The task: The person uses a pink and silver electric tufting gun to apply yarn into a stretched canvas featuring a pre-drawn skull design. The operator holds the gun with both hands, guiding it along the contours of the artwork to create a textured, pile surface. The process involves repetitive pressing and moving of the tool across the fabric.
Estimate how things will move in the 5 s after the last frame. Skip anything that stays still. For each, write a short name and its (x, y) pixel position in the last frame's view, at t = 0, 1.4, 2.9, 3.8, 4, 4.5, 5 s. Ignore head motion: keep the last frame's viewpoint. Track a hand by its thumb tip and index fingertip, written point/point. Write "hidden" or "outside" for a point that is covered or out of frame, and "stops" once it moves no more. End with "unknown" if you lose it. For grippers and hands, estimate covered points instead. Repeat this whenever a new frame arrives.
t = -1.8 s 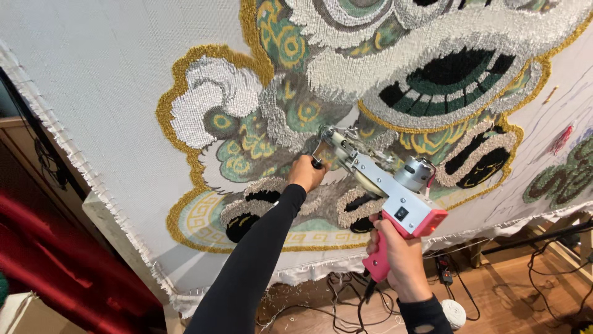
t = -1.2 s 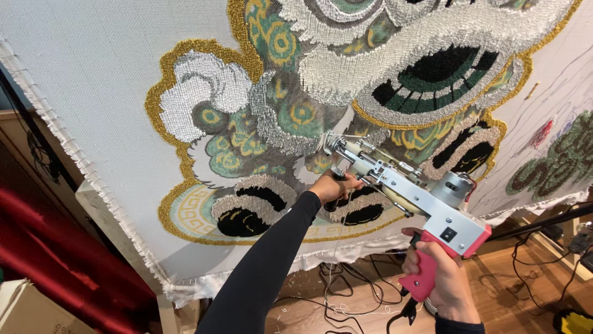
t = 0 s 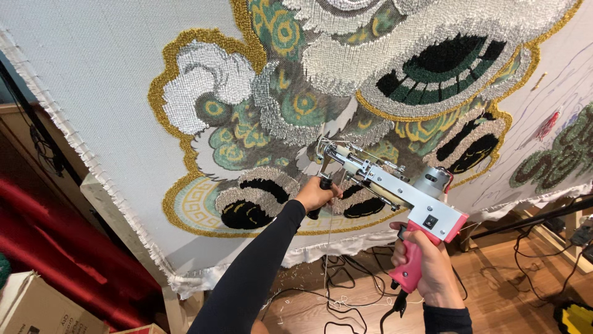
pink and silver tufting gun: (405, 193) (375, 179) (428, 201) (412, 199) (410, 198) (394, 188) (372, 185)
left hand: (339, 191)/(337, 195) (322, 158)/(318, 169) (366, 177)/(363, 177) (350, 191)/(351, 194) (350, 190)/(349, 191) (342, 180)/(342, 182) (324, 166)/(324, 170)
right hand: (407, 233)/(394, 227) (363, 211)/(361, 209) (427, 249)/(412, 234) (412, 241)/(400, 232) (409, 240)/(396, 229) (390, 226)/(382, 217) (366, 216)/(364, 213)

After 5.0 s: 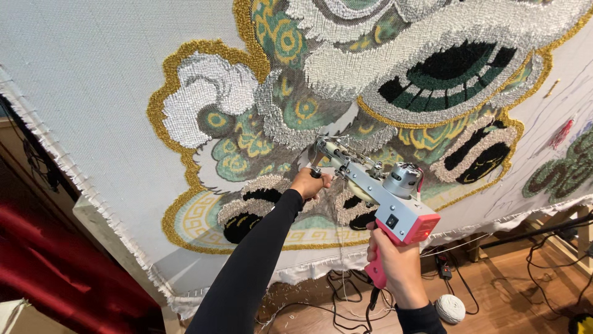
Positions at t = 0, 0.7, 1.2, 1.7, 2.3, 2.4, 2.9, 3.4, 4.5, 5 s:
pink and silver tufting gun: (380, 196) (383, 190) (388, 189) (433, 202) (426, 209) (423, 208) (420, 207) (418, 206) (427, 215) (404, 224)
left hand: (330, 176)/(329, 180) (331, 166)/(330, 172) (336, 168)/(335, 167) (370, 181)/(370, 183) (363, 198)/(363, 203) (360, 199)/(361, 204) (355, 201)/(357, 203) (353, 200)/(355, 202) (359, 200)/(356, 210) (339, 224)/(338, 227)
right hand: (375, 230)/(373, 226) (376, 224)/(373, 221) (381, 229)/(376, 221) (436, 251)/(423, 235) (430, 258)/(415, 246) (426, 257)/(412, 245) (421, 250)/(407, 242) (417, 247)/(404, 240) (430, 261)/(419, 252) (430, 253)/(424, 249)

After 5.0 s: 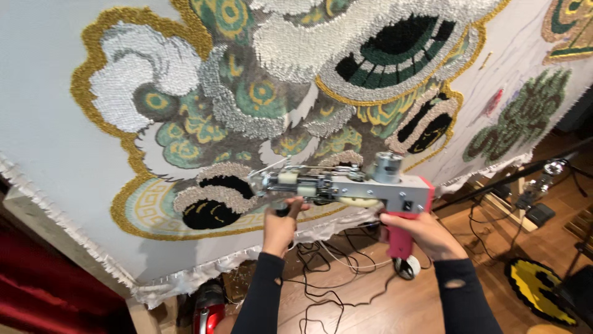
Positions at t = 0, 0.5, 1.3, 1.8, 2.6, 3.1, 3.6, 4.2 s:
pink and silver tufting gun: (361, 193) (347, 201) (358, 197) (359, 197) (334, 202) stops
left hand: (300, 199)/(300, 203) (293, 213)/(294, 219) (301, 222)/(301, 226) (302, 224)/(303, 226) (283, 240)/(284, 239) stops
right hand: (386, 217)/(381, 214) (365, 219)/(374, 224) (376, 217)/(387, 223) (377, 217)/(386, 218) (468, 166)/(472, 174) (500, 182)/(515, 206) (495, 188)/(510, 207) (438, 182)/(454, 200)

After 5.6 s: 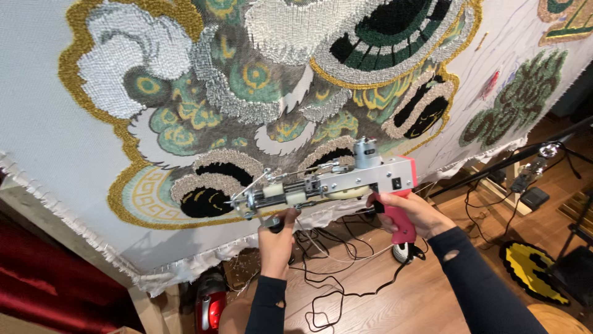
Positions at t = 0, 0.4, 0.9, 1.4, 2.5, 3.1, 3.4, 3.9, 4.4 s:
pink and silver tufting gun: (345, 184) (359, 181) (389, 166) (378, 158) (345, 149) (334, 149) (334, 148) (332, 146) (336, 143)
left hand: (294, 212)/(294, 214) (306, 204)/(305, 206) (317, 187)/(311, 194) (304, 171)/(297, 186) (278, 155)/(271, 160) (265, 151)/(257, 152) (264, 149)/(256, 148) (261, 147)/(254, 145) (263, 143)/(255, 142)
right hand: (382, 196)/(376, 204) (395, 198)/(384, 205) (411, 196)/(405, 198) (390, 187)/(392, 192) (352, 173)/(348, 178) (323, 178)/(327, 184) (322, 176)/(325, 183) (320, 175)/(321, 180) (323, 173)/(324, 177)

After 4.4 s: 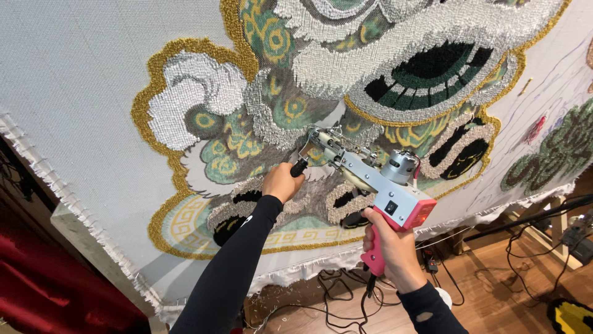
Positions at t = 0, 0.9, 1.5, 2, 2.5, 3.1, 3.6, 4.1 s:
pink and silver tufting gun: (378, 182) (388, 181) (435, 194) (434, 200) (444, 203) (417, 201) (411, 197) (407, 192)
left hand: (303, 177)/(295, 175) (323, 177)/(311, 177) (366, 189)/(368, 192) (367, 191)/(356, 175) (366, 204)/(371, 207) (346, 210)/(348, 213) (342, 208)/(338, 213) (338, 202)/(341, 204)
right hand: (368, 212)/(368, 217) (383, 214)/(379, 213) (446, 235)/(427, 230) (447, 241)/(431, 239) (456, 243)/(440, 242) (429, 239)/(411, 239) (423, 233)/(406, 234) (414, 226)/(398, 228)

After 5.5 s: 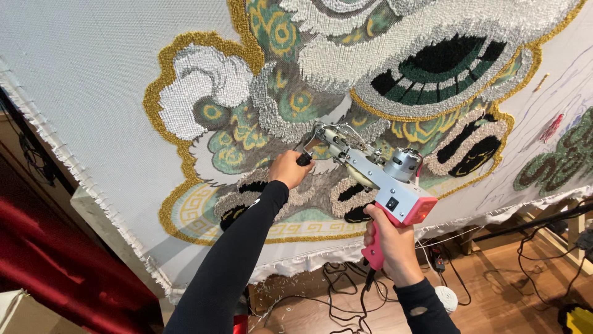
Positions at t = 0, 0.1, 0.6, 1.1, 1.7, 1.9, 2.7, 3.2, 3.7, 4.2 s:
pink and silver tufting gun: (380, 179) (382, 182) (383, 181) (387, 177) (454, 190) (451, 192) (420, 193) (421, 192) (425, 192) (423, 187)
left hand: (314, 165)/(304, 171) (314, 164)/(303, 172) (316, 162)/(306, 172) (323, 160)/(313, 166) (383, 176)/(386, 179) (379, 180)/(380, 178) (356, 195)/(356, 199) (357, 195)/(357, 197) (357, 192)/(361, 194) (356, 187)/(355, 190)
right hand: (371, 211)/(369, 216) (373, 211)/(370, 214) (374, 210)/(378, 215) (379, 208)/(380, 210) (462, 231)/(442, 221) (458, 233)/(439, 227) (426, 230)/(408, 228) (427, 229)/(409, 227) (433, 228)/(414, 228) (426, 220)/(408, 220)

